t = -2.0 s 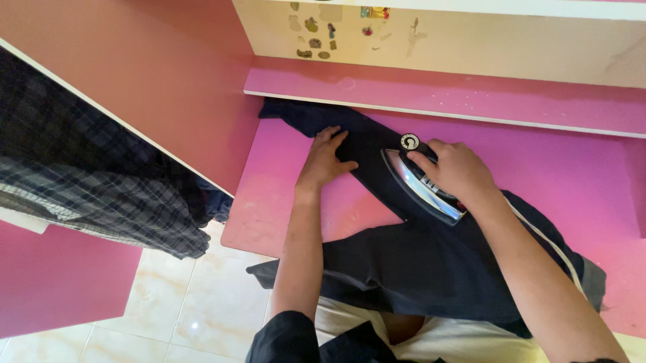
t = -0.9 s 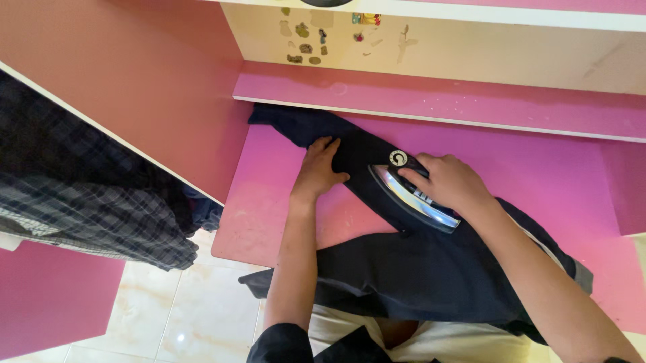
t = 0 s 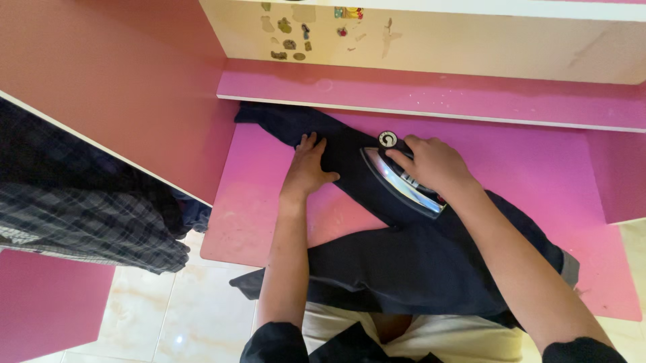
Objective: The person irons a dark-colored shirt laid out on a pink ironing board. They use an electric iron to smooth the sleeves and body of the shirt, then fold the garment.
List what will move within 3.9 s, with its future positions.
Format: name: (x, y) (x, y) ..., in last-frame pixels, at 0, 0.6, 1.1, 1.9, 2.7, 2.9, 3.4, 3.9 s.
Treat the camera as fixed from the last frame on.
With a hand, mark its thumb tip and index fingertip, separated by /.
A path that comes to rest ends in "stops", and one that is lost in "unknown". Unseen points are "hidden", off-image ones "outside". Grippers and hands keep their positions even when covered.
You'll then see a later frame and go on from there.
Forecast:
black and chrome electric iron: (402, 178) (387, 166) (389, 188) (382, 168) (369, 193) (366, 186) (376, 205) (368, 200)
left hand: (335, 180)/(324, 138) (334, 182)/(322, 140) (337, 157)/(333, 132) (347, 189)/(316, 131) (299, 159)/(297, 133) (297, 157)/(291, 132) (284, 150)/(292, 131) (284, 149)/(292, 132)
right hand: (389, 155)/(410, 148) (374, 140)/(398, 143) (374, 168)/(393, 159) (367, 142)/(392, 144) (351, 182)/(368, 169) (347, 168)/(365, 157) (362, 201)/(371, 184) (354, 194)/(363, 178)

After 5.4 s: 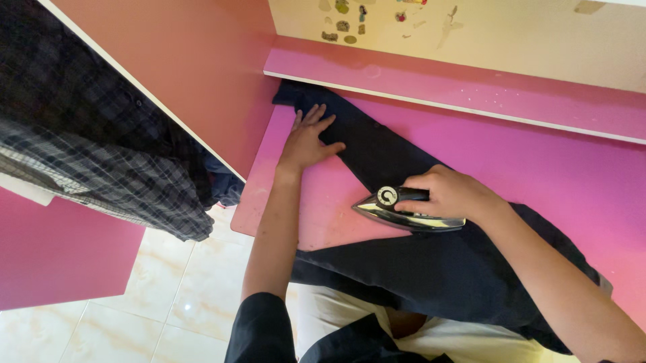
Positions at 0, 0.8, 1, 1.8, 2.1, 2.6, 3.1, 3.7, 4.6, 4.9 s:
black and chrome electric iron: (409, 211) (376, 160) (381, 180) (406, 198) (427, 210) (413, 174) (407, 180) (396, 178) (379, 173) (393, 201)
left hand: (338, 148)/(332, 118) (326, 149)/(321, 116) (314, 138)/(318, 117) (316, 140)/(316, 113) (316, 138)/(317, 114) (358, 161)/(343, 121) (344, 180)/(321, 129) (328, 161)/(316, 128) (334, 180)/(310, 127) (328, 173)/(310, 127)
right hand: (400, 209)/(404, 198) (356, 136)/(373, 135) (363, 167)/(382, 162) (392, 188)/(408, 181) (415, 202)/(422, 191) (400, 148)/(418, 151) (394, 151)/(415, 158) (383, 150)/(404, 151) (364, 144)/(385, 146) (380, 185)/(400, 179)

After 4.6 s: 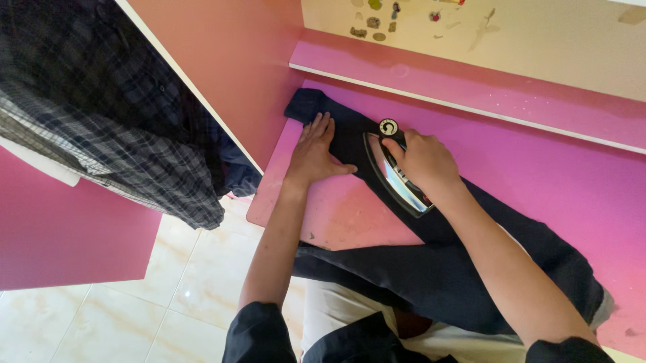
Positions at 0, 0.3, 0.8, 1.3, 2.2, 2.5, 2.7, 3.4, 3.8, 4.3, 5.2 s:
black and chrome electric iron: (399, 170) (412, 200) (416, 201) (452, 210) outside outside outside outside stops
dark navy garment: (446, 255) (446, 255) (446, 255) (446, 255) (446, 255) (446, 255) (446, 255) (446, 255) (455, 249) (474, 258) (476, 271)
left hand: (351, 175)/(330, 119) (345, 167)/(329, 119) (331, 151)/(329, 121) (331, 151)/(330, 121) (427, 211)/(413, 150) (431, 202)/(418, 147) (431, 188)/(421, 150) (431, 187)/(427, 153) (368, 135)/(363, 108) (368, 152)/(355, 117) (414, 178)/(407, 139)
right hand: (386, 140)/(407, 143) (400, 183)/(421, 178) (404, 186)/(423, 176) (442, 191)/(452, 175) outside outside outside outside (456, 218)/(476, 193) (423, 210)/(439, 174) (645, 286)/outside

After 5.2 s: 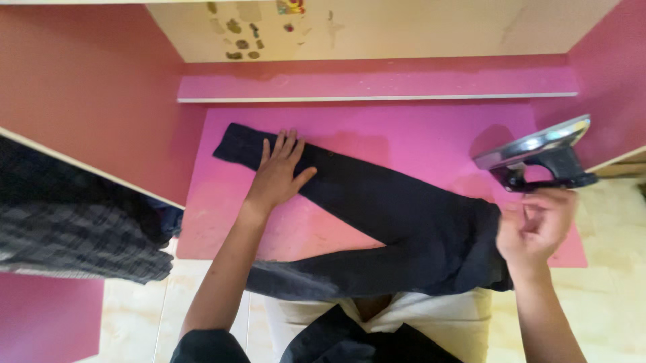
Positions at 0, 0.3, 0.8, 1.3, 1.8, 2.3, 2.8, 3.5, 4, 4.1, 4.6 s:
black and chrome electric iron: (537, 157) (537, 157) (551, 128) (394, 129) (301, 163) (297, 171) (306, 172) (290, 174) (306, 190) (312, 196) (334, 171)
left hand: (313, 171)/(299, 138) (350, 189)/(338, 152) (270, 176)/(257, 149) (251, 163)/(241, 141) (238, 159)/(223, 134) (248, 162)/(232, 140) stops
right hand: (500, 203)/(520, 197) (541, 185)/(572, 174) (557, 149)/(561, 141) (383, 148)/(396, 125) (278, 146)/(299, 146) (277, 156)/(292, 148) (289, 154)/(308, 148) (275, 155)/(292, 148) (291, 172)/(310, 162) (297, 180)/(314, 167) (317, 150)/(339, 146)

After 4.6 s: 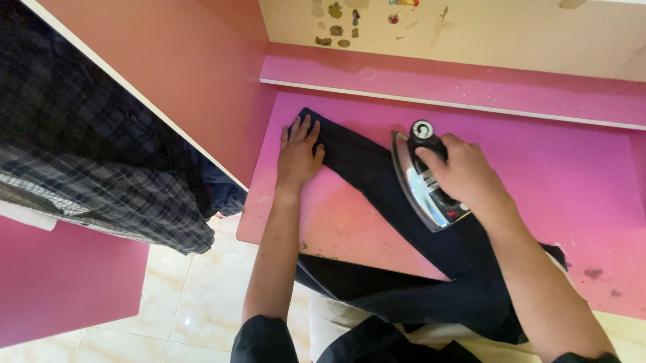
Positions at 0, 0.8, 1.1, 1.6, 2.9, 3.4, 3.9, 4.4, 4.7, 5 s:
black and chrome electric iron: (427, 176) (375, 186) (374, 196) (384, 190) (369, 177) (382, 199) (356, 177) (394, 211) (432, 203) (525, 194)
dark navy garment: (469, 267) (469, 267) (469, 267) (469, 267) (469, 267) (469, 267) (426, 266) (445, 275) (447, 275) (459, 268)
left hand: (323, 148)/(316, 122) (312, 149)/(317, 123) (309, 146)/(316, 123) (310, 144)/(311, 119) (322, 145)/(310, 133) (310, 163)/(295, 141) (300, 175)/(285, 147) (302, 155)/(289, 135) (323, 161)/(322, 146) (442, 248)/(440, 224)
right hand: (418, 151)/(438, 151) (363, 166)/(380, 156) (362, 179)/(378, 167) (369, 165)/(385, 156) (355, 154)/(374, 146) (365, 178)/(379, 168) (332, 154)/(351, 148) (381, 189)/(396, 181) (425, 177)/(437, 171) (534, 164)/(538, 174)

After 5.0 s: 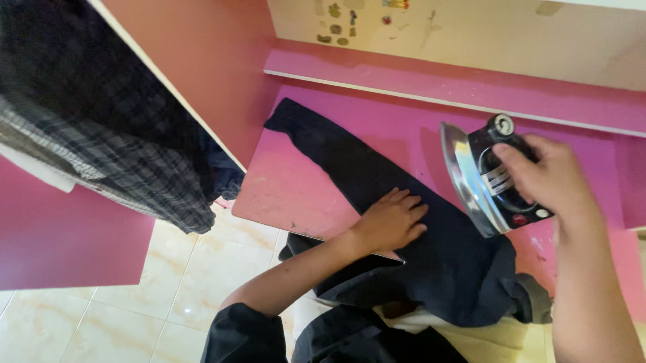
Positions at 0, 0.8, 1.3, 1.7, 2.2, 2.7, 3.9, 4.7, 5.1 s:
black and chrome electric iron: (493, 177) outside (559, 197) (436, 169) (347, 139) (347, 150) (319, 131) (341, 138) (352, 143)
dark navy garment: (434, 247) (508, 200) (486, 201) (482, 205) (465, 186) stops
left hand: (420, 229)/(420, 208) (523, 169)/(501, 126) (409, 126)/(397, 103) (348, 164)/(335, 132) (301, 145)/(293, 122) (294, 145)/(288, 121) (291, 146)/(289, 132) (292, 148)/(293, 130) (293, 147)/(294, 130)
right hand: (499, 150)/(505, 159) outside (571, 171)/(577, 180) (430, 147)/(442, 138) (331, 126)/(341, 114) (331, 138)/(339, 123) (301, 113)/(316, 104) (327, 118)/(345, 114) (340, 120)/(358, 116)

